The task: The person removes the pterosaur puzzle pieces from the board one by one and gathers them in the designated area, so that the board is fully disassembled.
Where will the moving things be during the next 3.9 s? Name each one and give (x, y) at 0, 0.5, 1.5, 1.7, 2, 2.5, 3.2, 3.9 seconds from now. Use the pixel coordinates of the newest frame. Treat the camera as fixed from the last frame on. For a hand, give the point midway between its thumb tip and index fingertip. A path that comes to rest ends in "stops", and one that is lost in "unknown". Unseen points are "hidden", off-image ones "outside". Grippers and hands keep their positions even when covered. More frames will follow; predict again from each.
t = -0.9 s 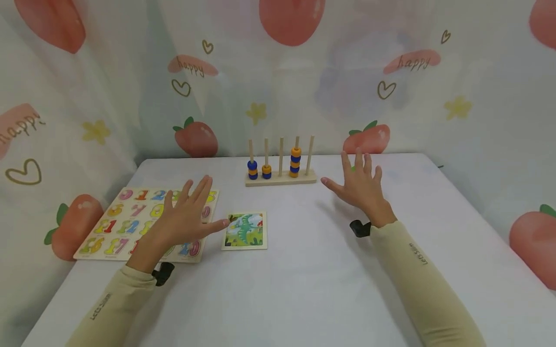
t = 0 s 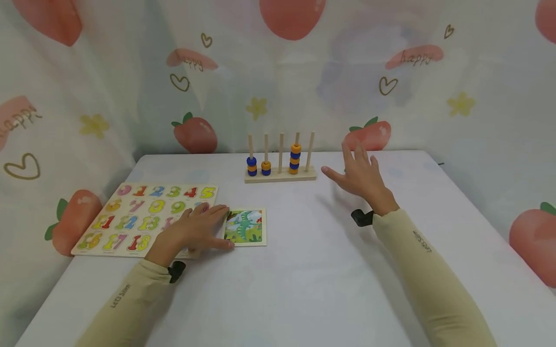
right hand: (343, 157) (332, 152) (275, 165) (265, 173) (251, 186) (242, 207) (239, 217) (238, 216)

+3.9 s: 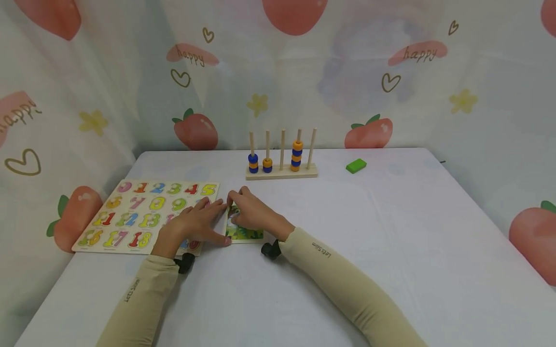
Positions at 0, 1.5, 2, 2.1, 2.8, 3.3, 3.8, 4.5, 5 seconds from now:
white and dark green corner puzzle piece: (234, 209) (247, 205) (267, 202) (273, 202) (308, 197) (335, 188) (354, 183) (373, 182) (373, 183)
right hand: (239, 213) (260, 201) (281, 198) (286, 198) (321, 192) (346, 183) (366, 178) (387, 178) (386, 178)

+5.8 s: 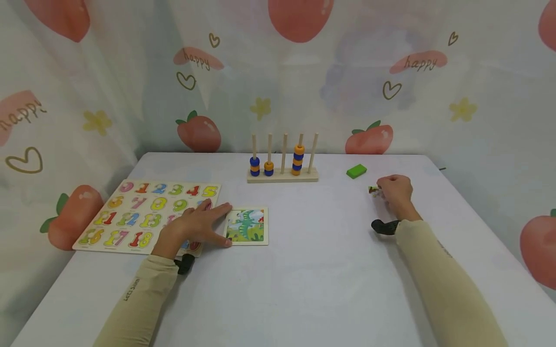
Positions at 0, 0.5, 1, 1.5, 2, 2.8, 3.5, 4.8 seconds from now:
right hand: (389, 181) (367, 175) (337, 175) (310, 182) (290, 189) (262, 204) (251, 213) (248, 220)

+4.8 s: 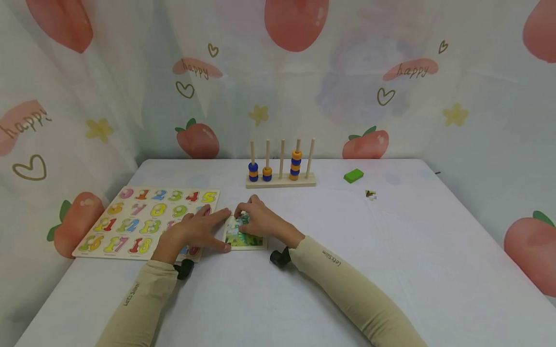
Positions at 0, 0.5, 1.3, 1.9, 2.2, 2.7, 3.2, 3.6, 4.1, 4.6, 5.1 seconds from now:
white and teal edge puzzle piece: (244, 218) (245, 216) (245, 218) (250, 214) (255, 211) (269, 204) (279, 197) (295, 190) (312, 183) (331, 176) (348, 177)
right hand: (247, 224) (250, 220) (257, 214) (264, 209) (270, 206) (282, 200) (293, 193) (309, 184) (325, 177) (344, 170) (363, 169)

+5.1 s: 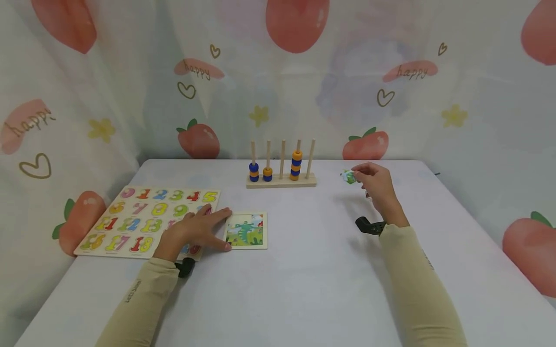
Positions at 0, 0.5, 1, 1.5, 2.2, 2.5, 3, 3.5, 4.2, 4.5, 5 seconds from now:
white and teal edge puzzle piece: (347, 177) (374, 180) (386, 184) (383, 194) stops
right hand: (363, 170) (388, 173) (398, 180) (398, 190) (398, 190) (398, 191) (399, 190) (387, 184) (358, 184) (344, 186) (323, 191)

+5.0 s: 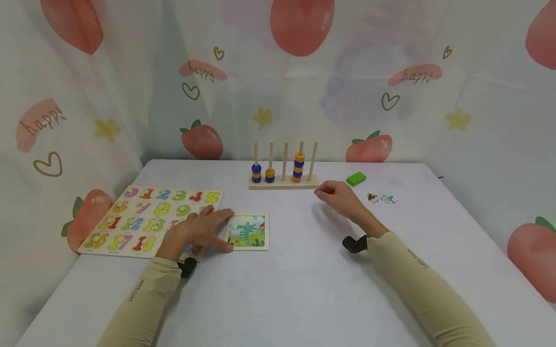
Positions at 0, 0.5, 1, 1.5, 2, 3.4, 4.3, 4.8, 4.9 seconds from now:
pale blue and red corner puzzle piece: (259, 221) (259, 221) (259, 221) (259, 221) (259, 221) (259, 220) (256, 219) (264, 210) (267, 207)
right hand: (326, 193) (306, 197) (288, 203) (274, 214) (267, 220) (266, 225) (267, 215) (277, 205) (280, 204)

